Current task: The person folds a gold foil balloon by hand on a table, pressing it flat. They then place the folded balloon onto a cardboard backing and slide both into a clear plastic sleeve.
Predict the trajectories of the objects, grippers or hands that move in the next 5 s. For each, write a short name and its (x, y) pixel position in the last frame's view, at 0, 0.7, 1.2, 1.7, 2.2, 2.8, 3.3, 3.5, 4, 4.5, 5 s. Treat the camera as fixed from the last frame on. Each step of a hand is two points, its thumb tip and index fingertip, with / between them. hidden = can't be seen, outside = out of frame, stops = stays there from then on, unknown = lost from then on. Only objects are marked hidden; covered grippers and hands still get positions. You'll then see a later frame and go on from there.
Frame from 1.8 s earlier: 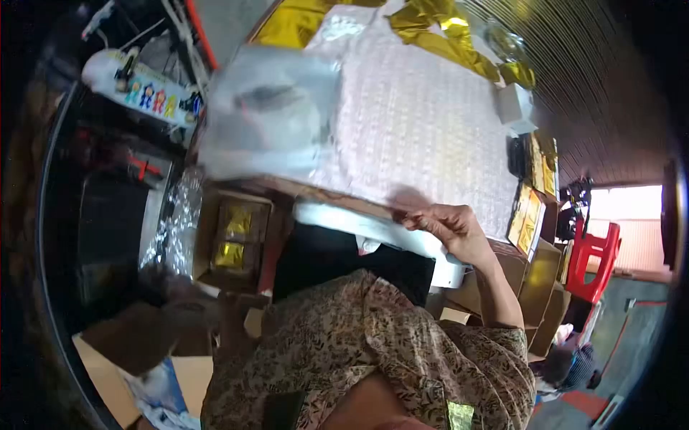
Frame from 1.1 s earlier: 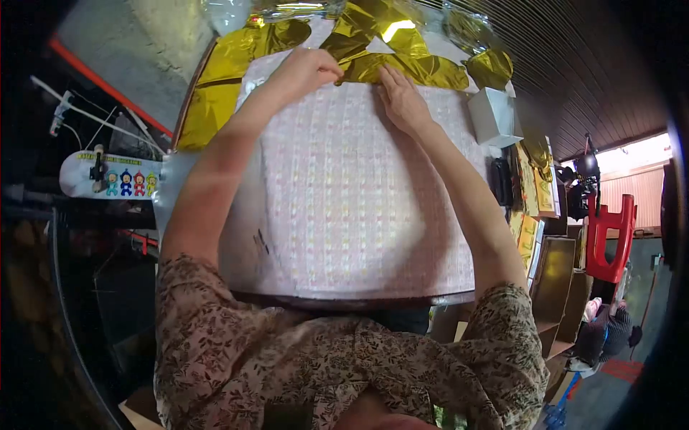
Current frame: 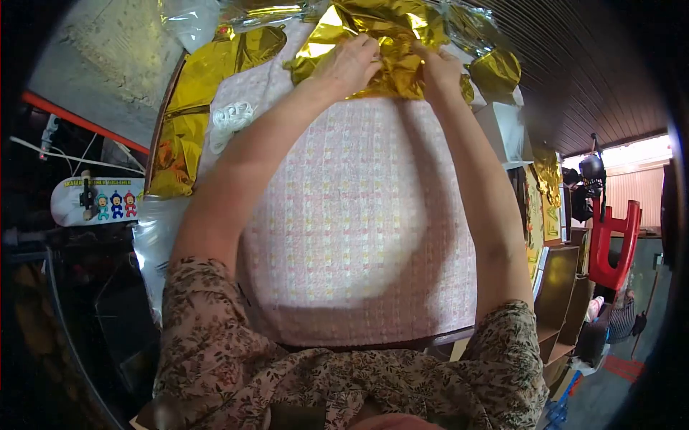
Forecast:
gold foil letter A balloon: (393, 59) (577, 53) (393, 153) (386, 229) (345, 219) stops
gold foil letter balloon: (194, 95) (194, 95) (194, 95) (194, 95) (194, 95) (196, 101) (199, 123) (190, 123) (191, 132) (186, 127) (196, 60)
left hand: (379, 70)/(377, 50) (392, 95)/(380, 38) (316, 53)/(340, 82) (295, 134)/(283, 122) (192, 160)/(190, 144) (175, 175)/(175, 159) (172, 152)/(176, 145) (170, 148)/(174, 142) (167, 185)/(167, 173) (157, 127)/(163, 126) (187, 113)/(186, 100)

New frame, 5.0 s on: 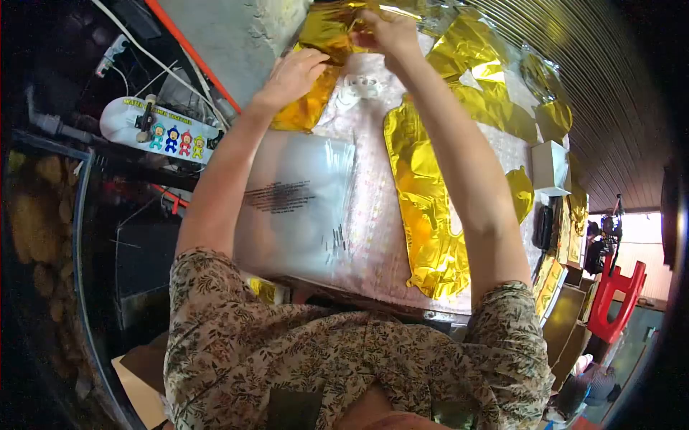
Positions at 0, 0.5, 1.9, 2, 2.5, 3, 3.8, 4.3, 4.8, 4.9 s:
gold foil letter balloon: (339, 27) hidden (472, 205) (477, 200) (475, 192) (465, 205) (443, 204) stops
left hand: (324, 66)/(323, 55) (374, 83)/(373, 64) (486, 155)/(476, 137) (498, 146)/(488, 131) (481, 123)/(469, 105) (423, 177)/(424, 152) (411, 212)/(406, 169) (427, 243)/(437, 206) (422, 294)/(437, 261) (423, 293)/(438, 261)

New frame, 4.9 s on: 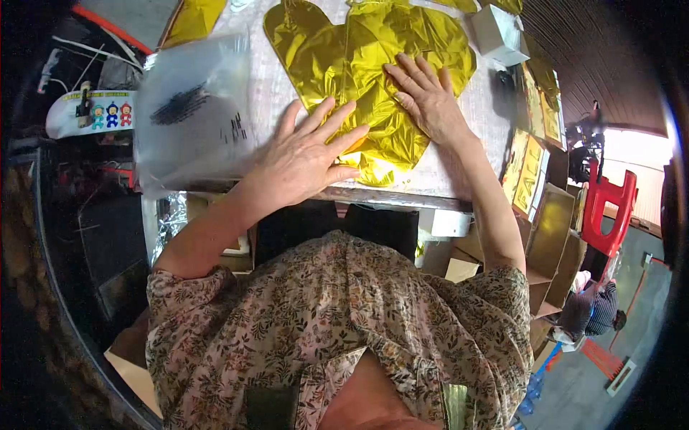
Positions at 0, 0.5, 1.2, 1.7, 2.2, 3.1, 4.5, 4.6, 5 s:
gold foil letter balloon: (541, 70) (541, 70) (541, 70) (541, 70) (542, 66) (553, 74) hidden hidden (521, 11)
left hand: (354, 168)/(363, 125) (328, 129)/(327, 90) (351, 153)/(355, 122) (358, 155)/(363, 130) (528, 81)/(531, 80) (548, 62)/(542, 53) unknown
right hand: (398, 95)/(389, 66) (398, 90)/(393, 59) (394, 90)/(388, 61) (400, 88)/(401, 54) (544, 98)/(553, 86) (576, 93)/(585, 87) (538, 13)/(548, 6) outside unknown

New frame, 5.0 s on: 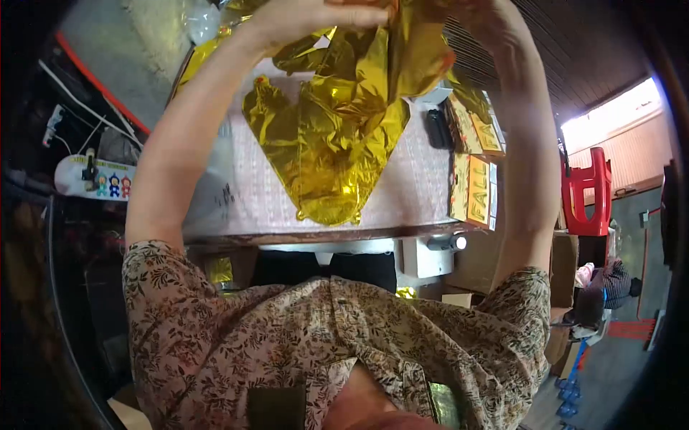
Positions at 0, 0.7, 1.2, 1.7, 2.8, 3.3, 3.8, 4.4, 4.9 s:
gold foil letter balloon: (398, 59) (383, 88) (336, 130) (341, 132) hidden hidden hidden (318, 130) (322, 124)
left hand: (386, 15)/(389, 0) (332, 39)/(330, 29) (292, 82)/(294, 78) (302, 82)/(297, 81) unknown
right hand: outside (457, 147)/(444, 128) (360, 199)/(346, 183) (364, 192)/(363, 178) unknown

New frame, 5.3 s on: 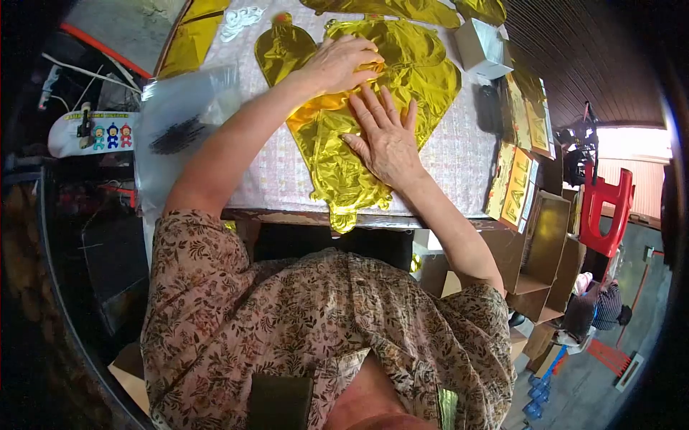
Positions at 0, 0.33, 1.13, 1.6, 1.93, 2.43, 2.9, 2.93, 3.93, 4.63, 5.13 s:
gold foil letter A balloon: (291, 59) (291, 59) (303, 80) (339, 108) (339, 96) (338, 113) (327, 106) (326, 107) (335, 103) (367, 106) (367, 106)
left hand: (371, 73)/(377, 59) (355, 64)/(358, 48) (270, 81)/(268, 74) (340, 88)/(355, 74) (341, 64)/(351, 53) (345, 65)/(349, 54) (344, 67)/(347, 56) (344, 67)/(347, 56) (338, 57)/(346, 50) (382, 72)/(396, 47) (382, 73)/(386, 51)

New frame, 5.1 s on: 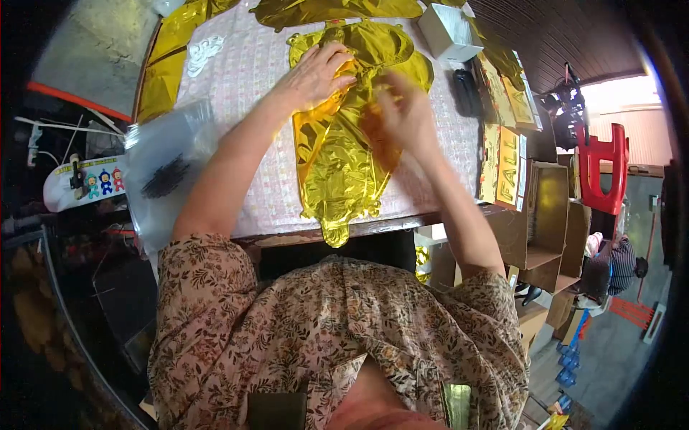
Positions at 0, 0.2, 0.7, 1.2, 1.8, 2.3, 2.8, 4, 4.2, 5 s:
gold foil letter A balloon: (328, 129) (331, 124) (319, 130) (321, 129) (322, 130) (326, 124) (328, 130) (310, 164) (311, 160) (335, 148)
gold foil letter balloon: (361, 124) (365, 114) (352, 119) (352, 122) (352, 123) (352, 119) (350, 120) (339, 141) (337, 140) (353, 131)
left hand: (350, 79)/(350, 55) (351, 79)/(350, 57) (351, 78)/(348, 56) (350, 80)/(345, 56) (351, 80)/(335, 58) (317, 44)/(316, 33) (344, 83)/(345, 69) (345, 84)/(343, 75) (344, 83)/(343, 74) (346, 82)/(351, 67)
right hand: (369, 98)/(374, 80) (395, 55)/(413, 59) (372, 27)/(366, 14) (381, 76)/(358, 58) (371, 76)/(355, 62) (379, 75)/(353, 61) (370, 61)/(350, 47) (314, 208)/(309, 171) (302, 200)/(293, 161) (410, 85)/(430, 89)

